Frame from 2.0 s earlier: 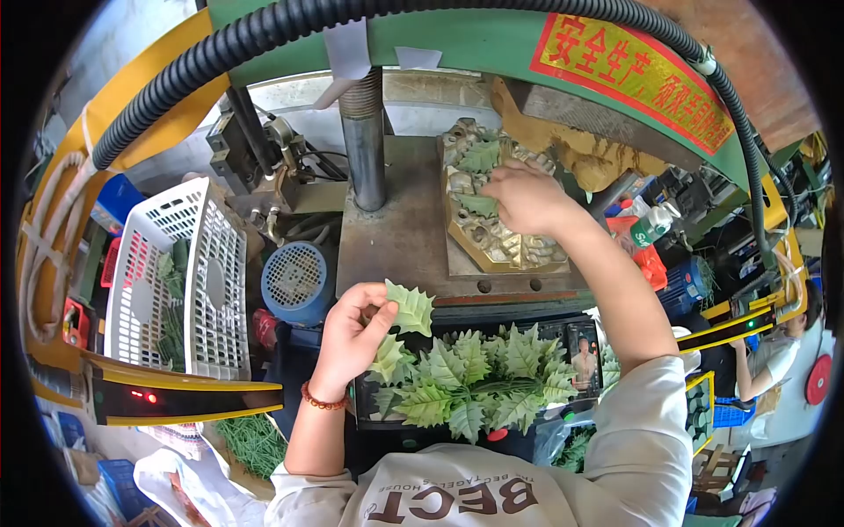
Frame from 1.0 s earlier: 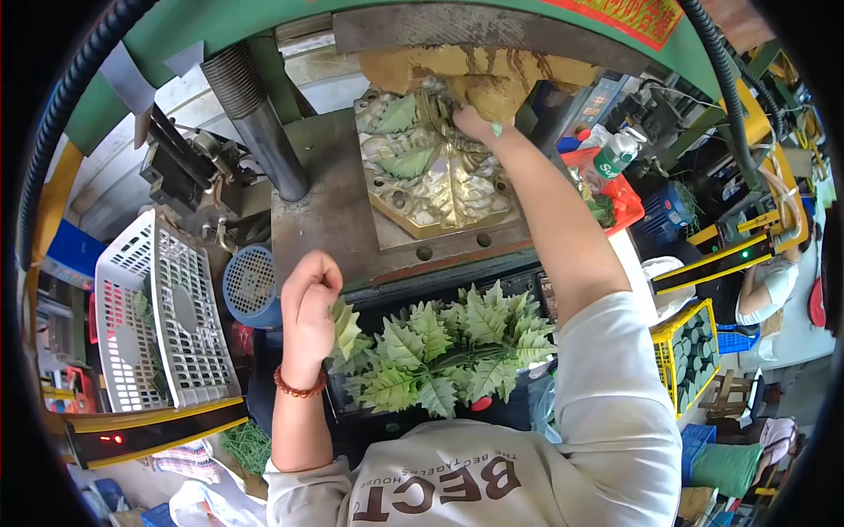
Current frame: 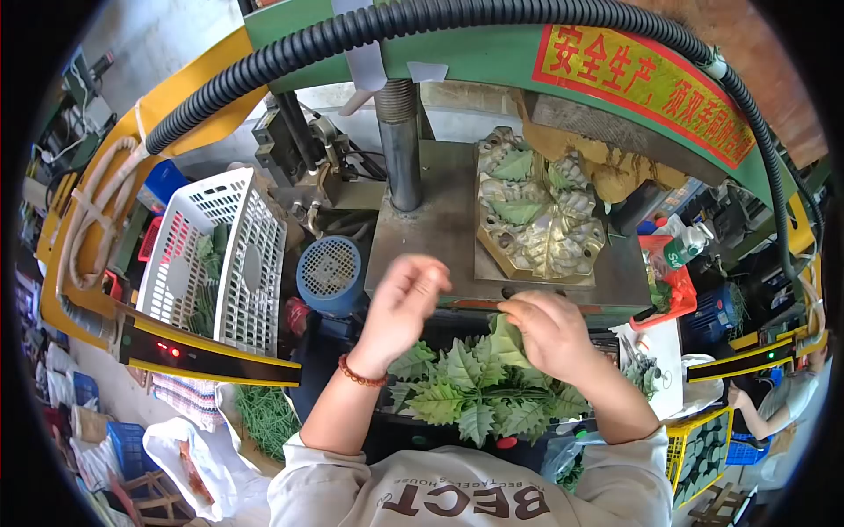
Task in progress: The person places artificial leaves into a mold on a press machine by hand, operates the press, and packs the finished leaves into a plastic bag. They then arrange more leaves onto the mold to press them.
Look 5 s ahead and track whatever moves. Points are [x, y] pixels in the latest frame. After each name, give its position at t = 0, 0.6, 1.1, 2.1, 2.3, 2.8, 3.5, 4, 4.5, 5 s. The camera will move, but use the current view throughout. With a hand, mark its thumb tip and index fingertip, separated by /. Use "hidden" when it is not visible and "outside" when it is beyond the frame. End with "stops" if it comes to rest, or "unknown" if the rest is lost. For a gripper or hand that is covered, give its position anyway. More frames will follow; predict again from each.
green artificial leaf: [509, 341] [567, 226] [570, 216] stops
large light green artificial leaf: hidden [476, 304] [492, 299] [555, 251] [548, 242] [555, 246] [555, 246] [544, 248] [557, 258] [548, 246]
left hand: [441, 279]/[443, 279] [458, 297]/[454, 301] [481, 303]/[475, 310] [538, 295]/[537, 263] [535, 304]/[531, 269] [506, 180]/[486, 186] [540, 293]/[534, 256] [546, 302]/[540, 265] [546, 319]/[553, 284] [536, 308]/[539, 271]
right hand: [510, 320]/[508, 306] [591, 229]/[588, 231] [546, 260]/[556, 255] [574, 238]/[571, 223] [584, 232]/[578, 219] [576, 195]/[575, 192] [586, 229]/[579, 217] [584, 225]/[581, 212] [551, 261]/[547, 242] [590, 227]/[589, 212]

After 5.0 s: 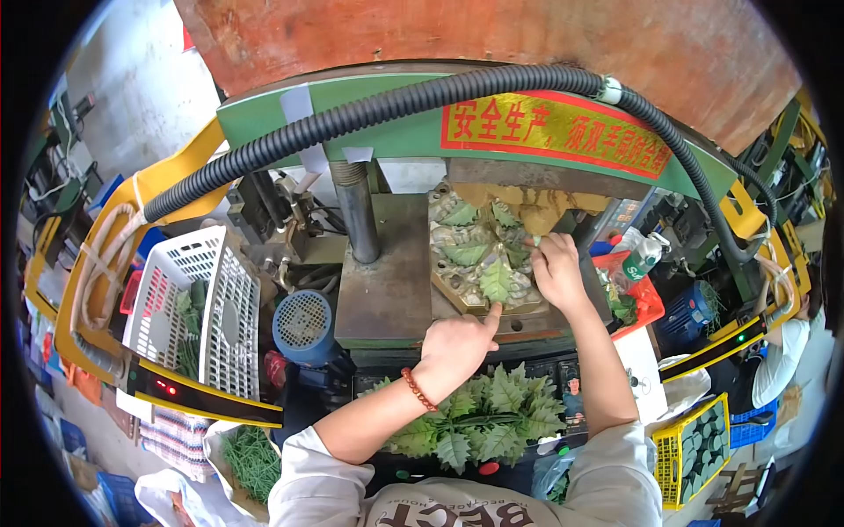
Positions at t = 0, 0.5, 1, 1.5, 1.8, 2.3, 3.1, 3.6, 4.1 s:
artificial leaf sprig with stem: hidden [496, 252] [496, 262] [480, 398] [480, 398] hidden hidden hidden hidden
left hand: [491, 338]/[490, 304] [531, 242]/[533, 242] [494, 299]/[482, 304] [381, 461]/[361, 465] [408, 474]/[389, 479] [406, 475]/[389, 474] [356, 458]/[352, 446] [387, 470]/[385, 474] [364, 431]/[354, 429]
right hand: [535, 258]/[533, 244] [545, 243]/[531, 236] [535, 201]/[531, 190] [551, 412]/[562, 402] [561, 451]/[573, 452] [562, 452]/[575, 458] [474, 466]/[465, 448] [392, 478]/[390, 465] [412, 476]/[415, 466]

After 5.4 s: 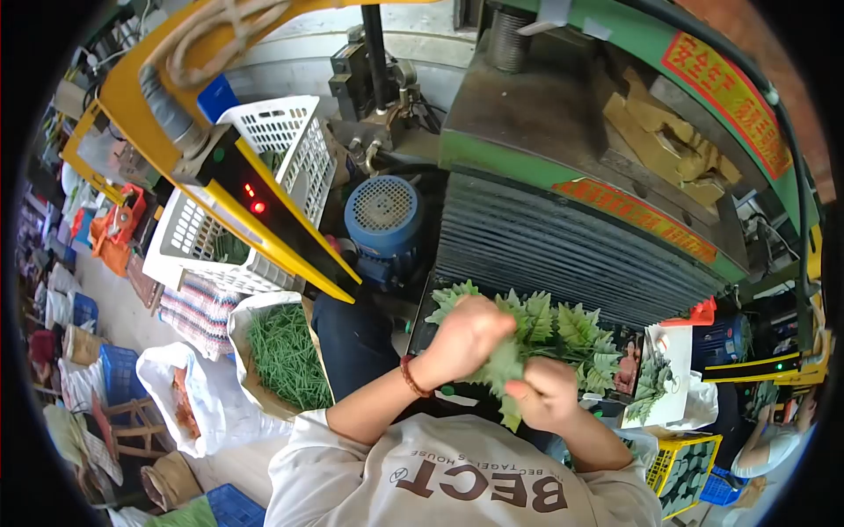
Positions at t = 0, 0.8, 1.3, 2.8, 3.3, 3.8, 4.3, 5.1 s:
small green artificial leaf: hidden hidden hidden hidden hidden [617, 161] [581, 144] [590, 141]
yellow-green artificial leaf: hidden hidden hidden hidden hidden [523, 204] [500, 215] [580, 174]
small yellow-green artificial leaf: hidden hidden hidden hidden hidden [524, 255] [501, 258] [508, 263]
left hand: [512, 341]/[491, 349] [568, 316]/[574, 306] [568, 245]/[568, 243] [555, 236]/[550, 234] [554, 238]/[542, 241] [533, 213]/[521, 228] [497, 216]/[484, 229] [513, 246]/[514, 231]
right hand: [496, 390]/[522, 402] [602, 327]/[597, 307] [656, 246]/[658, 238] [572, 230]/[573, 219] [578, 232]/[583, 220] [630, 168]/[629, 169] [589, 155]/[585, 140] [589, 173]/[592, 169]

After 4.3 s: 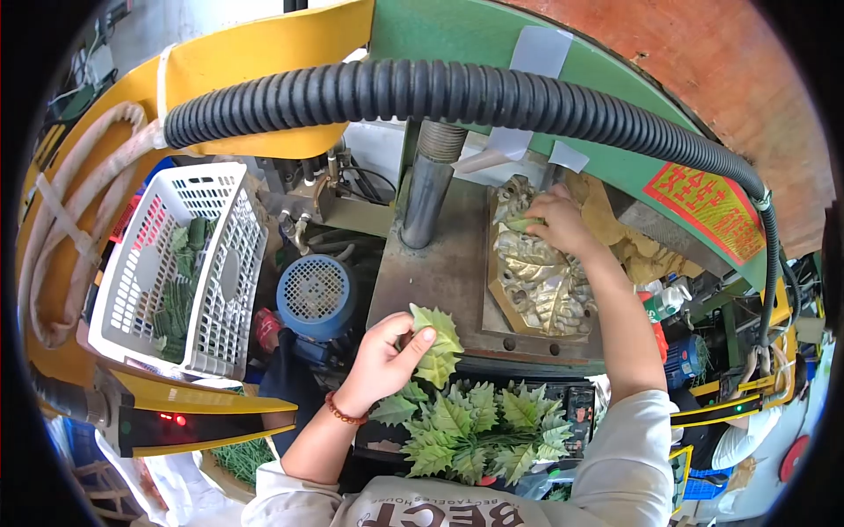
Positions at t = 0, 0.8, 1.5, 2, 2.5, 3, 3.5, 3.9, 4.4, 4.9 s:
yellow-green artificial leaf: [434, 329] [521, 262] [530, 267] stops
small yellow-green artificial leaf: [438, 364] [444, 365] [518, 291] [568, 234] stops
gray-green artificial leaf: hidden hidden [469, 345] [484, 351] [508, 391] [507, 380] [501, 332] [518, 417] [581, 279] [579, 282]
large gray-green artificial leaf: hidden hidden hidden hidden hidden hidden hidden hidden [502, 338] [559, 342]
pale green artificial leaf: hidden hidden hidden hidden hidden hidden hidden hidden [597, 399] [560, 428]
left hand: [430, 335]/[418, 348] [449, 360]/[450, 346] [482, 338]/[476, 313] [486, 344]/[483, 345] [478, 351]/[478, 351] [490, 353]/[492, 354] [493, 347]/[493, 355] [522, 382]/[520, 387] [497, 355]/[496, 356] [461, 393]/[457, 371]
right hand: [530, 234]/[527, 216] [531, 262]/[534, 257] [574, 223]/[577, 206] [562, 309]/[557, 305] [527, 379]/[531, 365] [554, 395]/[560, 377] [600, 314]/[597, 309] [539, 418]/[541, 406] [588, 286]/[594, 283] [594, 315]/[599, 314]

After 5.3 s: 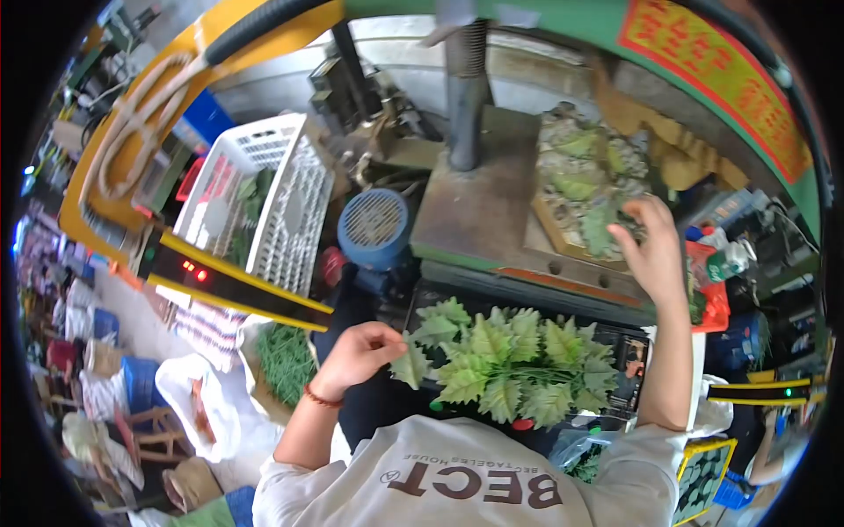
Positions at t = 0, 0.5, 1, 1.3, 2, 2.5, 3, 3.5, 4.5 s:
bunch of artificial leaf sprigs: [524, 366] [524, 366] [524, 366] [524, 366] [524, 366] [524, 366] [524, 366] [524, 366] [553, 397]
pale green artificial leaf: [410, 361] [410, 360] [423, 347] [468, 368] [468, 368] [468, 368] [468, 368] hidden hidden
artificial leaf sprig with stem: hidden hidden hidden hidden hidden [621, 227] [531, 328] [531, 328] [575, 368]
left hand: [402, 346]/[402, 345] [404, 350]/[398, 339] [421, 356]/[410, 338] [447, 291]/[445, 278] [636, 185]/[635, 192] [565, 260]/[551, 264] [419, 403]/[400, 403] [438, 408]/[419, 409] [537, 391]/[548, 377]
right hand: [615, 229]/[625, 210] [606, 249]/[613, 236] [633, 237]/[639, 227] [631, 227]/[634, 215] [651, 196]/[644, 184] [654, 182]/[657, 183] [596, 423]/[605, 420] [585, 431]/[599, 441] [597, 418]/[616, 395]

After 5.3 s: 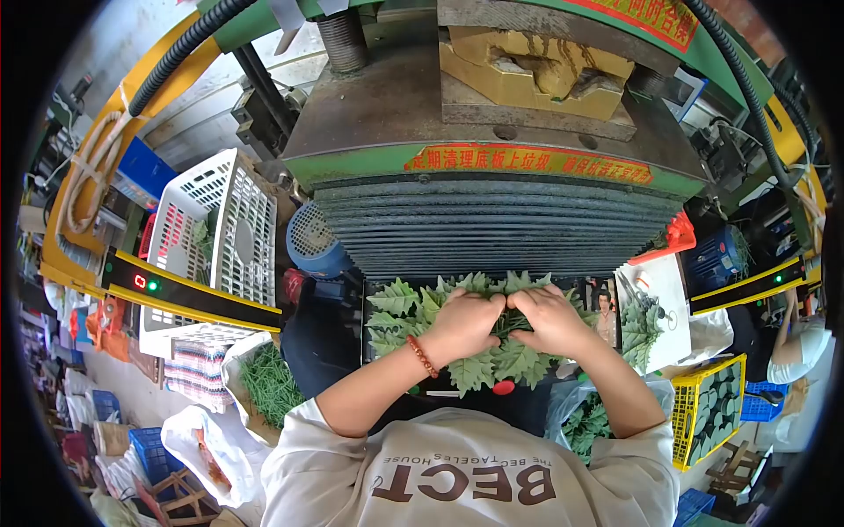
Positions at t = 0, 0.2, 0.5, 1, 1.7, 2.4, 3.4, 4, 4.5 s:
bunch of artificial leaf sprigs: [491, 329] [493, 329] [494, 333] [497, 329] [499, 327] [509, 326] [494, 325] [472, 442] [628, 410]
left hand: [494, 341]/[493, 317] [493, 338]/[492, 316] [492, 338]/[486, 321] [489, 330]/[483, 322] [554, 347]/[534, 287] [514, 336]/[527, 312] [486, 346]/[480, 320] [443, 449]/[467, 442] [377, 387]/[374, 372]
right hand: [519, 333]/[514, 308] [522, 338]/[516, 313] [522, 337]/[516, 313] [527, 330]/[527, 319] [526, 322]/[527, 311] [532, 325]/[533, 318] [533, 386]/[513, 332] [516, 476]/[507, 462] [644, 428]/[635, 428]

